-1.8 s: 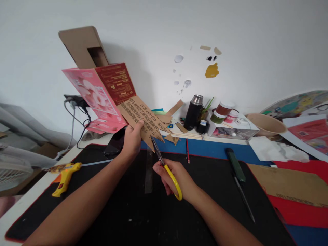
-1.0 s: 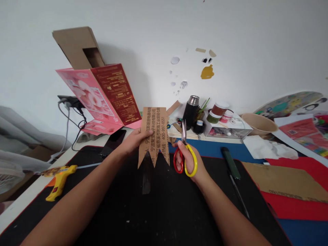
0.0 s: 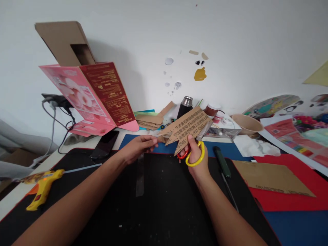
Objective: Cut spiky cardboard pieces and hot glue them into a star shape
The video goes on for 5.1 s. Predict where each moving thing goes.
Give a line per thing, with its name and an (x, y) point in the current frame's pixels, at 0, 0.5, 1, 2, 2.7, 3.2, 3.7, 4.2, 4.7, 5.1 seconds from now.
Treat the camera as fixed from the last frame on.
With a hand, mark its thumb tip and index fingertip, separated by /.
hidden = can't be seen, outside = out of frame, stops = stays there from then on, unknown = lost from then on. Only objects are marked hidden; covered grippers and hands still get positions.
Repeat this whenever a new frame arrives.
spiky printed cardboard piece: (187, 128) (184, 127) (180, 127) (179, 129) stops
scissors with yellow and red handles: (196, 144) (191, 147) (186, 148) (183, 152) (183, 151) stops
left hand: (158, 139)/(159, 143) (163, 139)/(163, 139) (160, 139)/(161, 138) (158, 141)/(154, 138) (157, 141)/(160, 135) (158, 138)/(158, 137) stops
right hand: (189, 133)/(190, 146) (183, 136)/(183, 146) (175, 140)/(177, 148) (171, 144)/(173, 152) (173, 142)/(175, 154) stops

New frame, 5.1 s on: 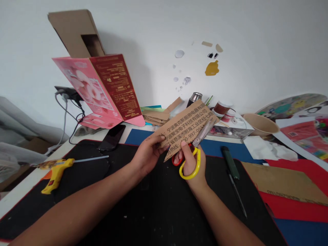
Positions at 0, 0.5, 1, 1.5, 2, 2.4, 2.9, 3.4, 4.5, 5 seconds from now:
left hand: (166, 138)/(164, 132) (166, 138)/(164, 134) (162, 134)/(162, 133) (166, 134)/(163, 135) (168, 135)/(168, 133) (168, 136)/(165, 136) (166, 136)/(162, 136) (155, 128)/(150, 129) (156, 127)/(153, 129) (156, 128)/(154, 130)
right hand: (182, 139)/(183, 150) (183, 139)/(184, 150) (188, 136)/(190, 151) (187, 136)/(189, 149) (186, 137)/(188, 149) (182, 138)/(185, 150) (182, 138)/(184, 151) (184, 137)/(187, 150) (182, 138)/(185, 150) (180, 138)/(184, 150)

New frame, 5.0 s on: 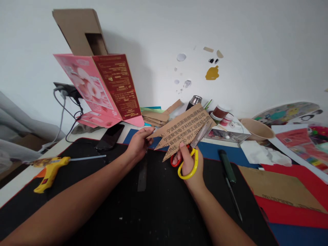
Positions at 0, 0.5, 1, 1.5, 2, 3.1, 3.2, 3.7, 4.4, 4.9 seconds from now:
spiky printed cardboard piece: (184, 128) (183, 129) (183, 130) (182, 129) (182, 128) (179, 126) (177, 120) (181, 118) (174, 121) (163, 116)
scissors with yellow and red handles: (190, 150) (189, 150) (189, 149) (188, 150) (188, 149) (186, 149) (183, 150) (187, 148) (182, 151) (179, 152)
left hand: (156, 129)/(154, 131) (155, 129)/(154, 131) (155, 131)/(154, 130) (157, 131)/(154, 132) (158, 128)/(159, 134) (158, 129)/(156, 136) (159, 128)/(157, 135) (163, 141)/(164, 139) (159, 130)/(161, 137) (155, 125)/(153, 131)
right hand: (179, 140)/(182, 152) (179, 140)/(182, 151) (179, 140)/(181, 150) (177, 141)/(181, 152) (177, 141)/(181, 151) (176, 142)/(177, 148) (173, 144)/(173, 148) (177, 140)/(178, 152) (172, 143)/(173, 153) (168, 147)/(170, 152)

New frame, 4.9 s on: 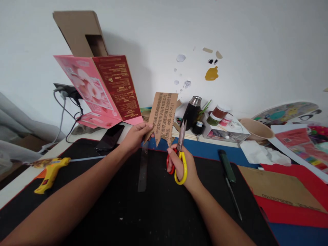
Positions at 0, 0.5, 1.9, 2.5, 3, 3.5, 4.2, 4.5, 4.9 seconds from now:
spiky printed cardboard piece: (162, 117) (166, 131) (165, 132) (169, 128) (147, 114) (138, 105) (139, 105) (134, 101) (141, 102)
scissors with yellow and red handles: (179, 152) (191, 146) (190, 147) (194, 146) (183, 149) (168, 159) (162, 164) stops
left hand: (155, 125)/(152, 132) (153, 132)/(152, 136) (147, 124)/(153, 125) (148, 117)/(154, 126) (146, 115)/(143, 123) (133, 106)/(133, 113) (133, 104)/(133, 115) (127, 100)/(127, 111) (140, 107)/(137, 119)
right hand: (168, 147)/(169, 152) (187, 137)/(179, 142) (186, 136)/(183, 153) (186, 136)/(186, 151) (177, 141)/(170, 144) (164, 161)/(153, 152) (152, 165)/(148, 160) stops

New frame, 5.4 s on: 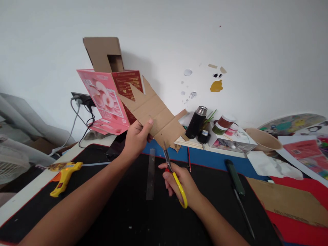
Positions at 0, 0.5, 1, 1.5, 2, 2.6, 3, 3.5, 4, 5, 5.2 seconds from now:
right hand: (161, 171)/(157, 168) (161, 172)/(157, 168) (161, 171)/(157, 168) (161, 172)/(158, 169) (161, 172)/(157, 169) (159, 173)/(158, 169) (160, 172)/(158, 170) (160, 170)/(160, 173) (161, 169)/(162, 174) (159, 174)/(161, 170) (159, 180)/(160, 169)

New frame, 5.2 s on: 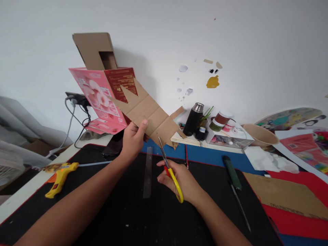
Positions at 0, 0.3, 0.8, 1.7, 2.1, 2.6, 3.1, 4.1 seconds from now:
right hand: (155, 178)/(157, 167) (156, 173)/(157, 166) (158, 167)/(158, 169) (162, 166)/(162, 174) (161, 167)/(163, 175) (156, 171)/(159, 171) (154, 185)/(156, 166) (157, 167)/(159, 174)

